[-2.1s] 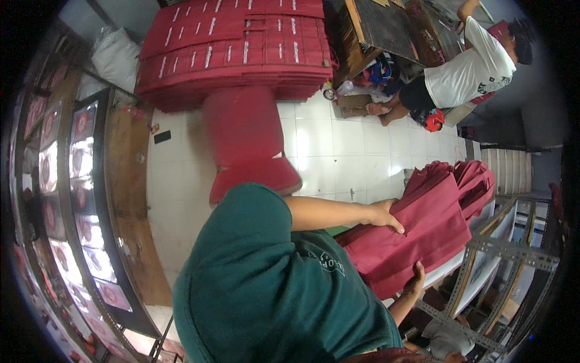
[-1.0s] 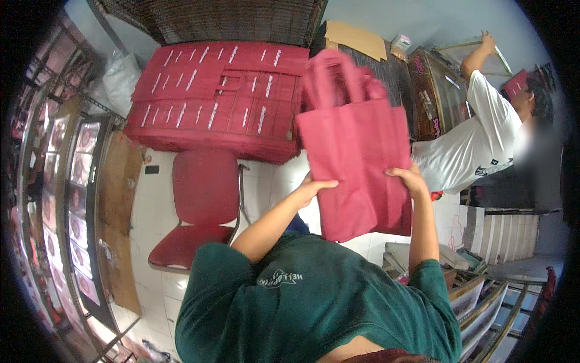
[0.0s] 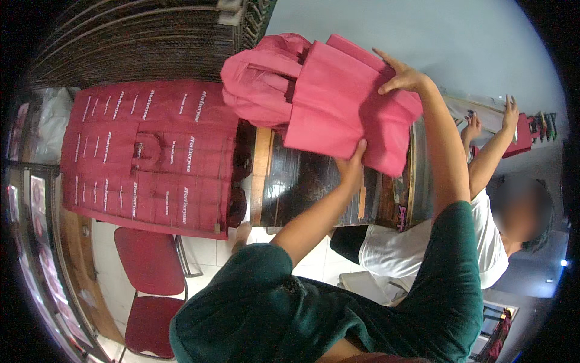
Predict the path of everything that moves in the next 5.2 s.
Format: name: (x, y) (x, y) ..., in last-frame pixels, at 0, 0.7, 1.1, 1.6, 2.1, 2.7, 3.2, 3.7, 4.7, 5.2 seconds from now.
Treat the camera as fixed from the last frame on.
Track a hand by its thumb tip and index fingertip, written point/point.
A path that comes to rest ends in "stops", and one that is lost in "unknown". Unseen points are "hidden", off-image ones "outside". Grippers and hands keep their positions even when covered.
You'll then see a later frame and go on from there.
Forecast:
wrapped pack of brown tape rolls: hidden hidden (188, 322) (188, 322) (188, 322) (188, 322) (188, 322) (188, 322) (188, 322) (135, 328)
left hand: (364, 142)/(341, 133) (182, 265)/(167, 262) (154, 335)/(140, 348) (167, 349)/(168, 351) (165, 351)/(155, 349) outside outside outside (176, 362)/(181, 361) (154, 358)/(161, 355)
right hand: (382, 91)/(375, 52) (312, 286)/(303, 271) (297, 263)/(295, 246) (262, 299)/(256, 285) (183, 335)/(171, 324) (152, 347)/(141, 342) (150, 356)/(138, 360) (134, 343)/(123, 343) (132, 320)/(117, 310) (135, 323)/(126, 321)

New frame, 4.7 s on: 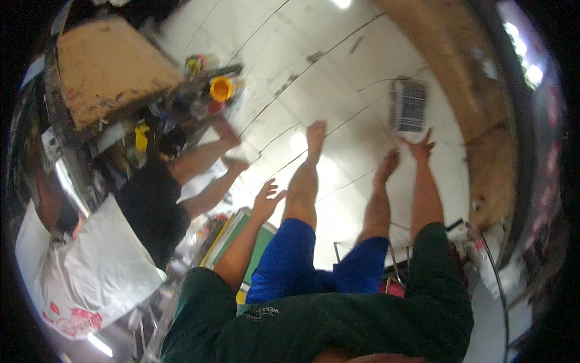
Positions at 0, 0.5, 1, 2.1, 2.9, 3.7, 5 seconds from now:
wrapped pack of brown tape rolls: (409, 106) (377, 92) (254, 108) (198, 128) hidden hidden hidden
left hand: (285, 194)/(275, 180) (338, 233)/(325, 212) (338, 223)/(326, 209) (218, 72)/(221, 76) unknown
right hand: (400, 138)/(431, 128) (386, 106)/(404, 86) (292, 117)/(299, 102) (505, 55)/(493, 34) unknown

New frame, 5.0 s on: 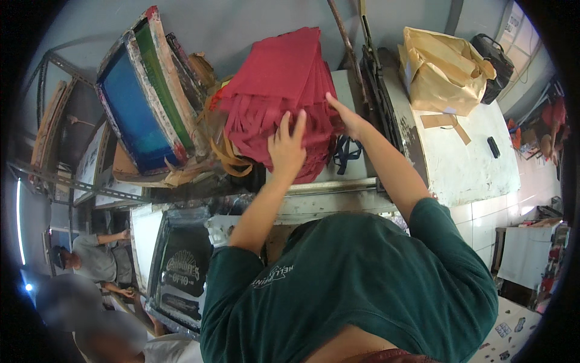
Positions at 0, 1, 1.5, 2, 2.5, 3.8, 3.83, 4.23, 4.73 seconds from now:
thick stack of red tote bags: (279, 91) (278, 72) (273, 78) (267, 80) (251, 67) (292, 92) (291, 91) (288, 89) (282, 87)
left hand: (301, 146)/(301, 113) (259, 87)/(267, 60) (271, 99)/(281, 71) (277, 85)/(277, 47) (234, 134)/(254, 130) (235, 94)/(252, 100) (236, 95)/(253, 101) (240, 97)/(254, 103) (256, 107)/(266, 114)
right hand: (329, 93)/(325, 106) (320, 99)/(323, 85) (316, 145)/(283, 131) (302, 103)/(273, 94) (290, 76)/(276, 67) (328, 106)/(339, 93) (329, 106)/(339, 91) (342, 69)/(331, 78) (346, 64)/(323, 76)

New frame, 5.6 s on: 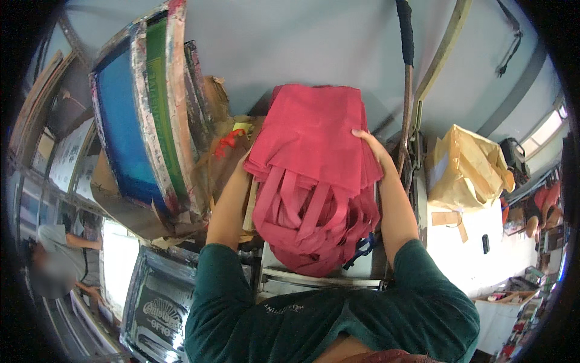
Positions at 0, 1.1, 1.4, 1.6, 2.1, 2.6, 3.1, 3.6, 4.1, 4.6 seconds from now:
thick stack of red tote bags: (313, 168) outside outside outside hidden hidden hidden hidden hidden hidden
left hand: (267, 130)/(268, 129) outside unknown
right hand: (354, 130)/(348, 132) outside/(334, 319) outside outside unknown

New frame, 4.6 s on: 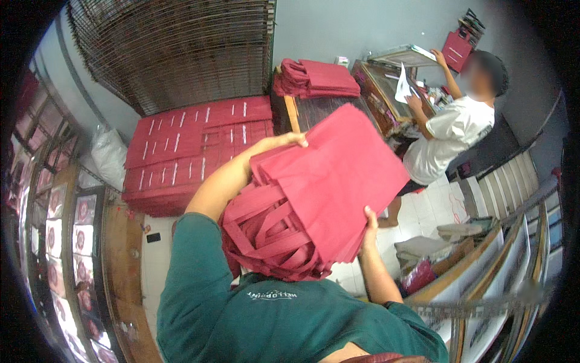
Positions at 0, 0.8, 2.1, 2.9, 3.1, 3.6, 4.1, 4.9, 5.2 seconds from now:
thick stack of red tote bags: (313, 195) (334, 117) (327, 95) hidden hidden hidden hidden hidden hidden
left hand: (293, 150)/(308, 144) (335, 90)/(337, 96) (332, 102)/(337, 83) (278, 286)/(260, 293) (293, 320)/(285, 334) (311, 321)/(312, 329) outside (138, 347)/(138, 350) outside
right hand: (365, 204)/(355, 198) (357, 133)/(349, 136) (341, 115)/(350, 131) (262, 231)/(250, 228) (239, 288)/(221, 286) (209, 327)/(198, 327) (175, 301)/(168, 302) (136, 310)/(128, 302) (106, 317)/(102, 315)

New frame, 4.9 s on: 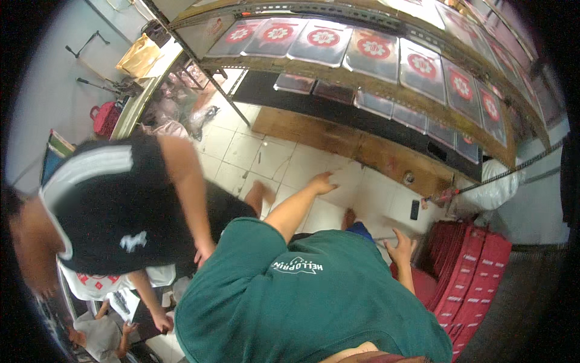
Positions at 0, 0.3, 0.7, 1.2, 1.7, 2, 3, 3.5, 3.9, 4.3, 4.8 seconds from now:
small bunch of red tote bags: (106, 118) (106, 118) (106, 118) (106, 118) (106, 118) (106, 118) (109, 112) (101, 111) (102, 111) (109, 105) (115, 102)
left hand: (340, 188)/(333, 173) (289, 186)/(275, 180) (270, 194)/(259, 198) (215, 157)/(210, 165) (174, 122)/(168, 131) (141, 101)/(132, 105) (139, 103)/(130, 110) (138, 103)/(129, 111) (116, 112)/(122, 113) (104, 116)/(115, 116) (112, 107)/(119, 114)
right hand: (386, 244)/(396, 232) (389, 164)/(391, 152) (282, 113)/(280, 111) (235, 104)/(239, 103) (180, 97)/(180, 92) (172, 88)/(169, 83) (125, 110)/(115, 113) (109, 106)/(100, 109) (113, 104)/(106, 108) (128, 97)/(118, 100) (133, 100)/(127, 98)

